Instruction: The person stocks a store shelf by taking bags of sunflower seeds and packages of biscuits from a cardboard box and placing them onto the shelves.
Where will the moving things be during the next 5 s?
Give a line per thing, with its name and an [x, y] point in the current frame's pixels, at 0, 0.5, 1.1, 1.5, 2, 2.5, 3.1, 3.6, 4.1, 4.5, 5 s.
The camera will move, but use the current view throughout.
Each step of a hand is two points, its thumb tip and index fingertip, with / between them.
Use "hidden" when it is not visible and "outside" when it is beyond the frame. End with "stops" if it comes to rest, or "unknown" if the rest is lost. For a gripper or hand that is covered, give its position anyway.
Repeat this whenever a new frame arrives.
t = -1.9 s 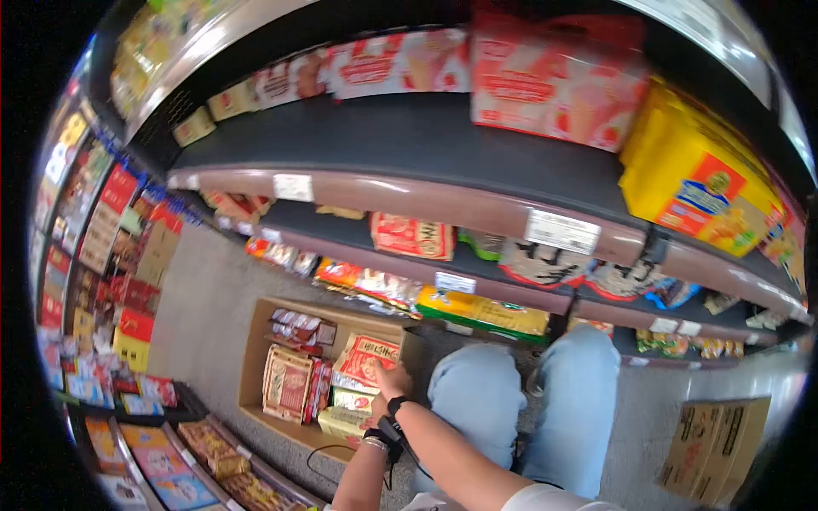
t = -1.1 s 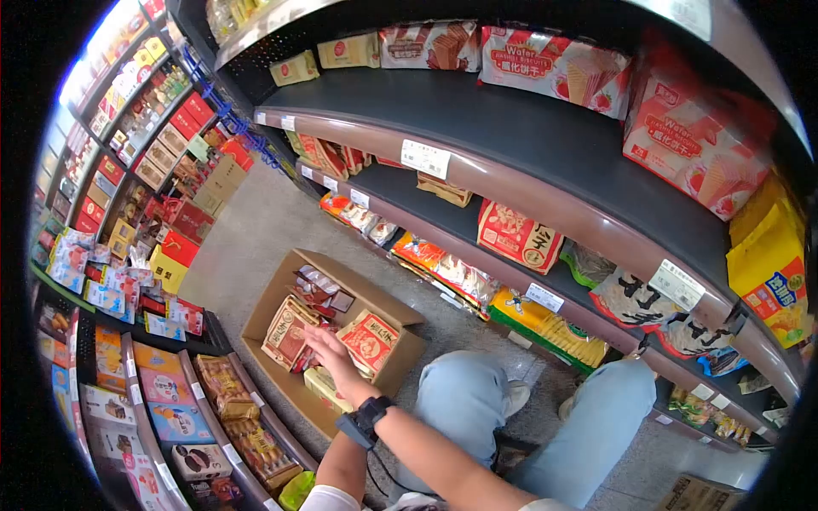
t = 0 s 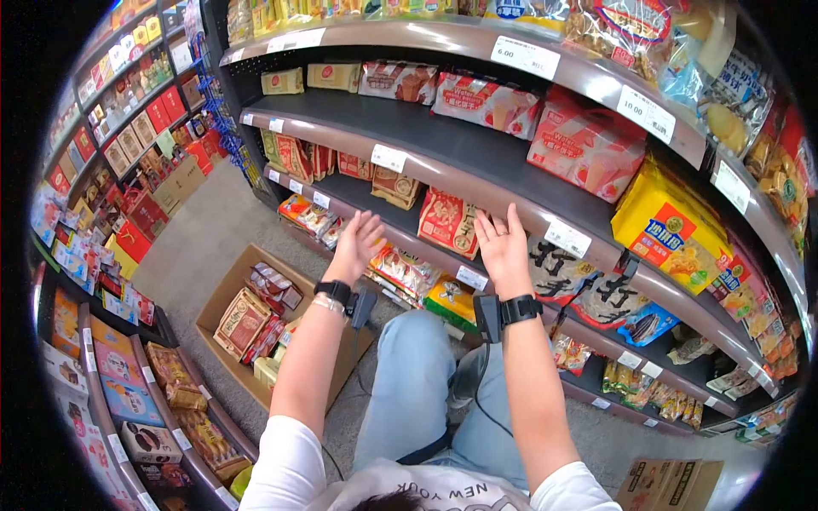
left hand: [358, 213]/[370, 213] [354, 143]/[370, 142] [353, 134]/[365, 132] [353, 135]/[366, 133] [353, 134]/[367, 133] [352, 134]/[368, 133] [350, 136]/[364, 134] [313, 195]/[321, 190] [285, 317]/[291, 319] [304, 330]/[308, 339] [313, 324]/[316, 329]
right hand: [514, 206]/[498, 205] [507, 194]/[500, 187] [512, 199]/[508, 187] [516, 199]/[512, 186] [517, 201]/[513, 188] [513, 196]/[511, 186] [507, 195]/[500, 187] [403, 207]/[402, 203] [279, 273]/[284, 271] [299, 284]/[304, 285] [288, 280]/[292, 282]

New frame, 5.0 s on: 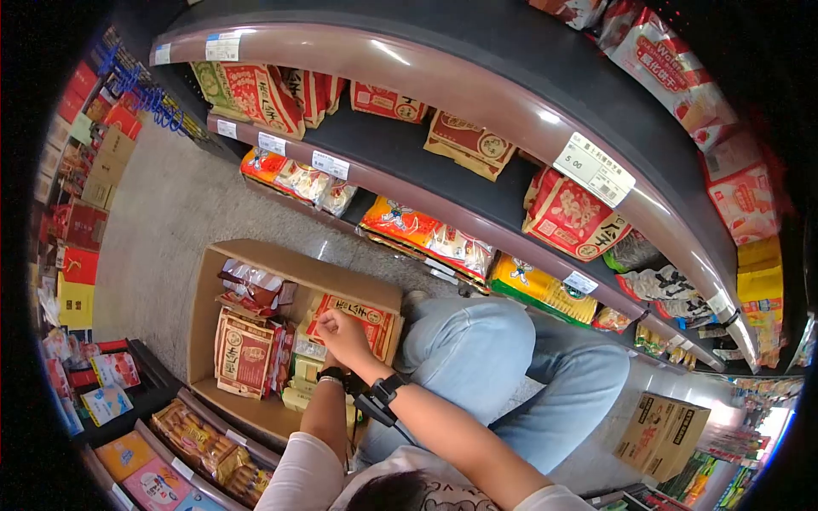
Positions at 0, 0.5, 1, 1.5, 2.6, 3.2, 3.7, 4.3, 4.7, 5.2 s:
red and tan sunflower seed bags: [354, 327] [313, 330] [313, 289] [518, 273] [528, 290] [525, 293] [521, 292] [523, 294] [521, 298] [534, 294]
left hand: [342, 330]/[343, 331] [307, 351]/[300, 344] [289, 374]/[291, 347] [549, 381]/[535, 324] [558, 389]/[552, 326] [552, 382]/[557, 341] [552, 373]/[547, 324] [559, 383]/[555, 324] [565, 388]/[563, 330] [559, 392]/[564, 346]
right hand: [317, 325]/[321, 322] [333, 312]/[334, 308] [378, 341]/[381, 292] [576, 385]/[598, 343] [579, 384]/[593, 354] [571, 386]/[593, 353] [573, 388]/[594, 354] [575, 391]/[595, 355] [574, 392]/[596, 357] [582, 388]/[598, 357]

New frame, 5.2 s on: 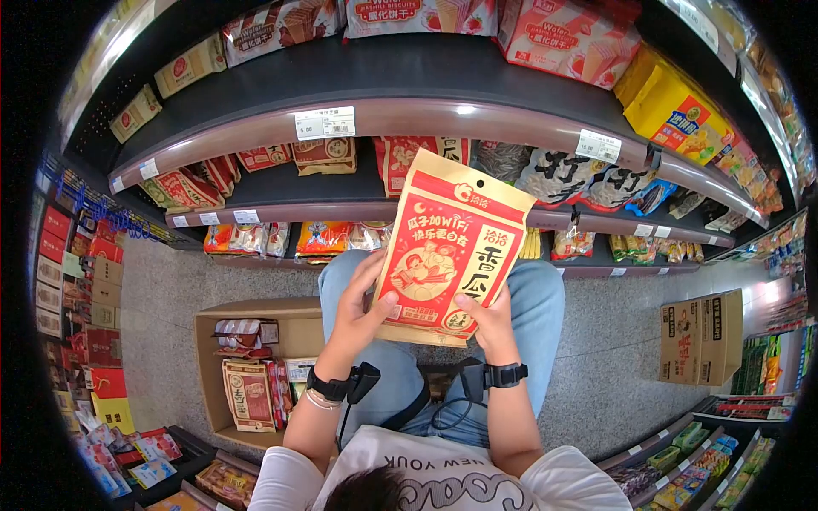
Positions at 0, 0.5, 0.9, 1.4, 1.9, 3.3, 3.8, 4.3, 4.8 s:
red and tan sunflower seed bags: [452, 249] [449, 256] [456, 249] [441, 260] [421, 244] [412, 238] [474, 260] [447, 223] [439, 261]
left hand: [399, 296]/[390, 256] [405, 294]/[402, 259] [414, 287]/[396, 245] [417, 291]/[402, 257] [407, 277]/[384, 246] [400, 278]/[374, 244] [440, 294]/[415, 239] [477, 311]/[449, 256] [420, 316]/[418, 278]
right hand: [455, 296]/[474, 264] [451, 300]/[470, 265] [467, 287]/[500, 250] [462, 296]/[486, 251] [448, 311]/[466, 257] [481, 309]/[471, 284] [478, 309]/[486, 273] [445, 320]/[465, 270] [489, 304]/[489, 266]

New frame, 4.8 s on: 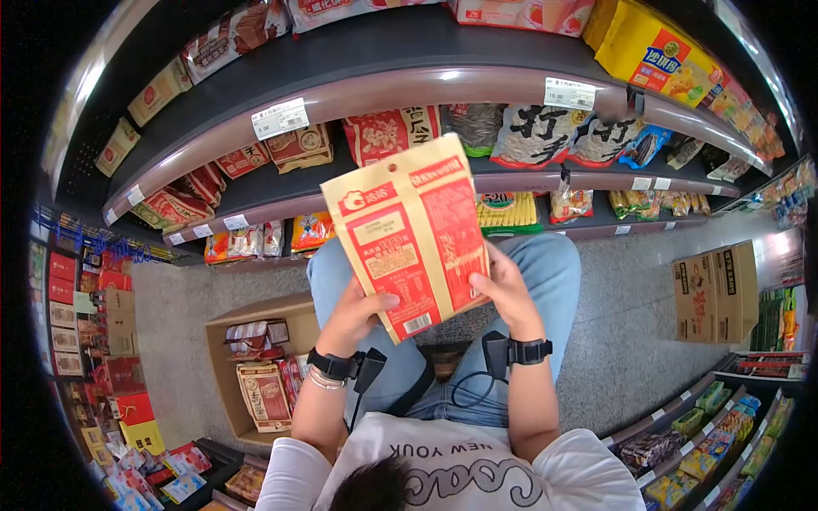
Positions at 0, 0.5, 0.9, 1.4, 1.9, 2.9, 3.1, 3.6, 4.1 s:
red and tan sunflower seed bags: [412, 238] [422, 242] [419, 247] [344, 245] [321, 289] [234, 217] [230, 196] [238, 177] [230, 173]
left hand: [396, 297]/[393, 258] [400, 267]/[387, 243] [376, 259]/[361, 229] [395, 343]/[311, 243] [311, 323]/[291, 279] [219, 231]/[212, 219] [215, 205]/[204, 199] [214, 173]/[209, 171] [217, 196]/[202, 192]
right hand: [468, 277]/[467, 236] [450, 288]/[465, 241] [442, 300]/[453, 247] [351, 347]/[359, 262] [343, 305]/[348, 234] [246, 219]/[250, 187] [245, 187]/[246, 162] [250, 156]/[250, 148] [235, 168]/[243, 160]

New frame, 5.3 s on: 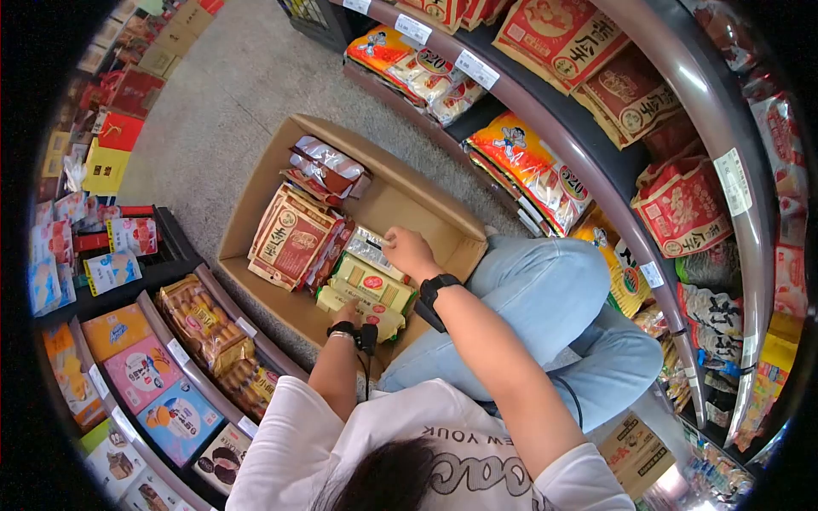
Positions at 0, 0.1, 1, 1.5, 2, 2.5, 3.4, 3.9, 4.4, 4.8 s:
pale yellow biscuit pack with green ends: [364, 305] [364, 305] [356, 285] [447, 281] [525, 279] [520, 260] [546, 226] [538, 234] [511, 241] [508, 243]
left hand: [357, 297]/[356, 300] [359, 298]/[358, 300] [350, 272]/[339, 264] [363, 229]/[378, 208] [375, 228]/[385, 193] [351, 220]/[375, 189] [416, 201]/[374, 166] [398, 207]/[397, 194] [391, 216]/[366, 190] [391, 216]/[373, 197]
right hand: [385, 247]/[386, 238] [383, 249]/[385, 240] [369, 285]/[372, 244] [418, 275]/[408, 236] [530, 217]/[510, 192] [522, 206]/[507, 184] [505, 213]/[499, 186] [542, 197]/[533, 176] [530, 194]/[513, 188] [529, 195]/[514, 188]

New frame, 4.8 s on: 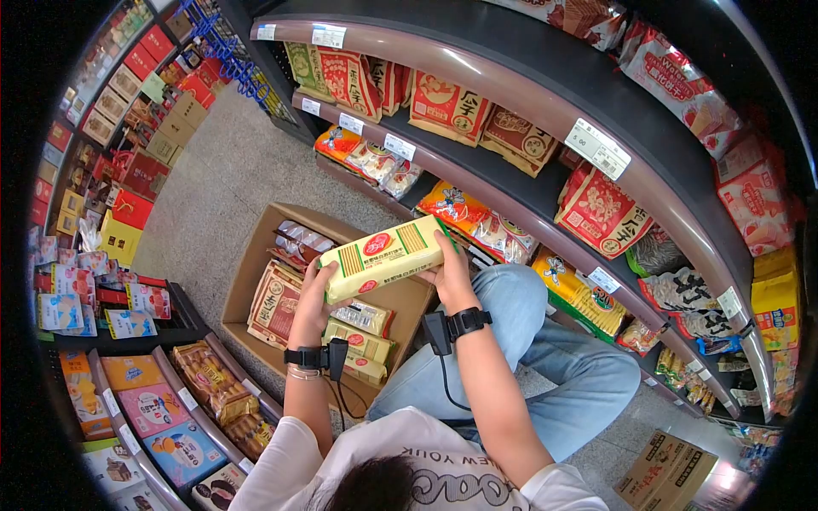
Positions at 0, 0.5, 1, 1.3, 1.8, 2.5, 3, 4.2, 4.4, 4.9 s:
pale yellow biscuit pack with green ends: [382, 258] [383, 258] [376, 248] [363, 231] [374, 0] outside outside outside stops
left hand: [333, 265]/[326, 256] [350, 289]/[336, 254] [336, 274]/[321, 250] [308, 243]/[297, 227] [308, 18]/[292, 0] outside outside [309, 158]/[308, 152] [305, 267]/[299, 266] [301, 367]/[287, 379]
right hand: [438, 234]/[435, 233] [437, 230]/[440, 234] [429, 233]/[432, 229] [426, 241]/[436, 224] [446, 39]/[486, 6] outside outside [324, 137]/[330, 126] [325, 232]/[331, 225] [403, 261]/[421, 254]

